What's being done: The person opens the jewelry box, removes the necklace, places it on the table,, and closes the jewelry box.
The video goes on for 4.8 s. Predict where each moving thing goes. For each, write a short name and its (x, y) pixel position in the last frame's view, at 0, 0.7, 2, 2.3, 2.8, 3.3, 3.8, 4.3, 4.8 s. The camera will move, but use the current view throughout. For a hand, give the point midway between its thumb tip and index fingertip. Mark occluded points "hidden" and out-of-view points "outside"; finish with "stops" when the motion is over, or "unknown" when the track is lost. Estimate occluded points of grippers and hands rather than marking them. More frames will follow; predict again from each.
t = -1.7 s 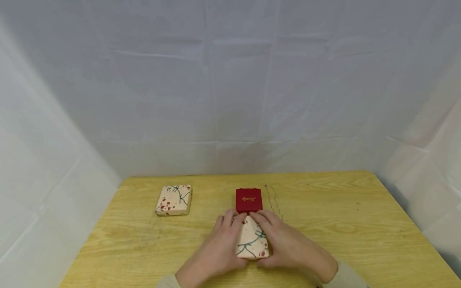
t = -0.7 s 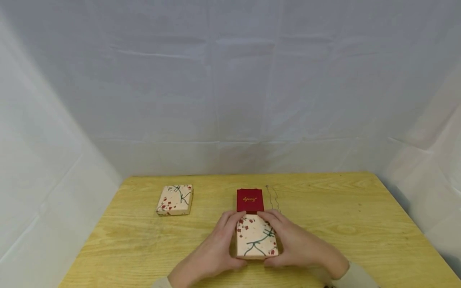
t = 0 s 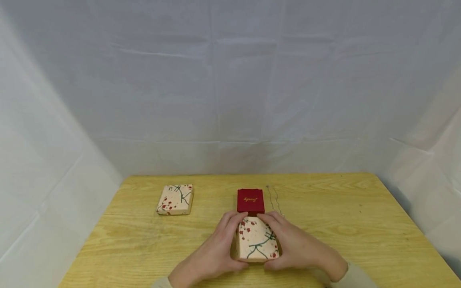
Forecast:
floral cream box lid: (258, 238) (259, 239) (261, 240) (262, 240) (267, 238) (284, 237) (306, 241) (326, 248) (331, 250)
black foam insert: hidden hidden hidden hidden (243, 242) (250, 245) (250, 248) stops
left hand: (242, 235) (242, 236) (240, 236) (240, 236) (239, 237) (237, 238) (237, 242) stops
right hand: (252, 236) (253, 236) (254, 236) (255, 236) (261, 235) (277, 233) (299, 235) (318, 241) (324, 243)

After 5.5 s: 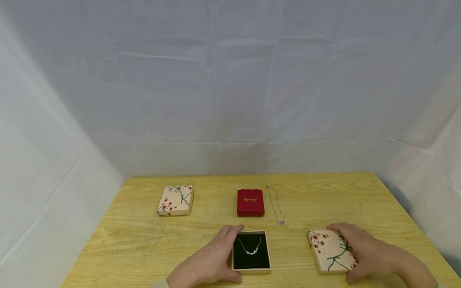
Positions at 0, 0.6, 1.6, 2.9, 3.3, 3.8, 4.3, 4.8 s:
right hand: (325, 245) (300, 233) (255, 238) (257, 236) (257, 235) (257, 237) (253, 232) (253, 231)

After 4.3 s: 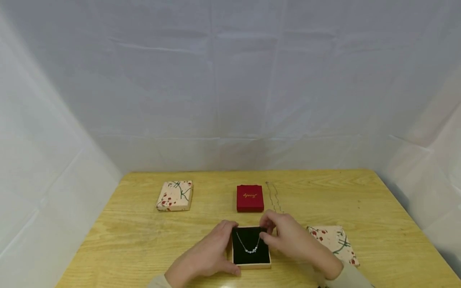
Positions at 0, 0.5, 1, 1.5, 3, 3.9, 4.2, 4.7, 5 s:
black foam insert: (251, 246) (251, 244) (251, 237) (251, 232) stops
silver necklace with curved beaded pendant: (251, 250) (251, 248) (251, 241) (252, 236) (251, 231) (249, 231) (249, 231) (246, 223) (245, 216)
left hand: (234, 243) (234, 243) (235, 243) (236, 243) (233, 224) stops
right hand: (252, 228) (252, 227) (254, 220) (255, 215) (254, 209) (245, 231) (245, 230) (244, 223) (243, 214)

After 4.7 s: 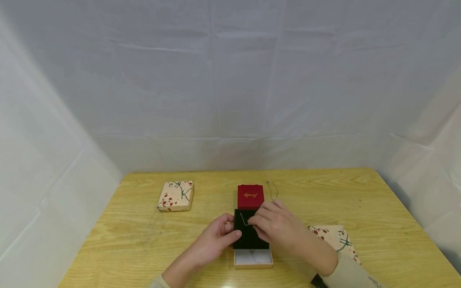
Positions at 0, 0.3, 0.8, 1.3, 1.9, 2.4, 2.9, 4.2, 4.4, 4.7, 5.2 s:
silver necklace with curved beaded pendant: (247, 223) (246, 216) (245, 210) (242, 204) (243, 202) (245, 201) (248, 200) (269, 195) stops
right hand: (246, 223) (245, 214) (242, 206) (238, 200) (238, 197) (241, 197) (245, 198) (261, 192) stops

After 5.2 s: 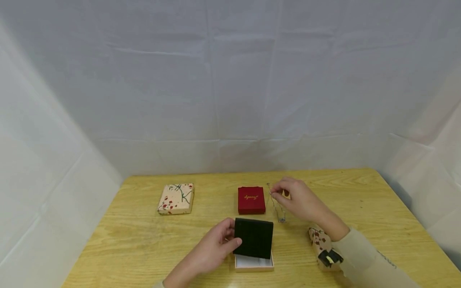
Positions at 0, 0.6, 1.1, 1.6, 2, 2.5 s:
silver necklace with curved beaded pendant: (272, 198) (274, 197) (285, 191) (297, 181) (312, 175) (311, 169)
right hand: (264, 194) (269, 193) (281, 186) (293, 177) (307, 171) (303, 160)

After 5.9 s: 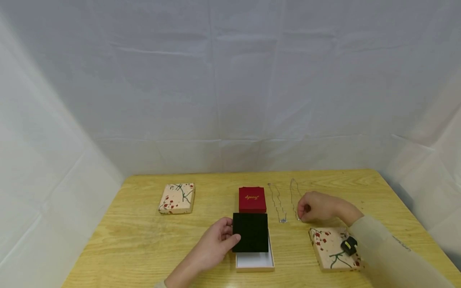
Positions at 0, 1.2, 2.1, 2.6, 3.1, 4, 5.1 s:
black foam insert: (250, 233) (252, 230) (254, 233) (259, 234) (264, 240) (267, 245) (259, 247)
left hand: (232, 226) (234, 223) (237, 226) (233, 223) (235, 231) (236, 243) (237, 244)
right hand: (292, 216) (270, 213) (255, 231) (260, 231) (263, 236) (266, 241) (256, 243)

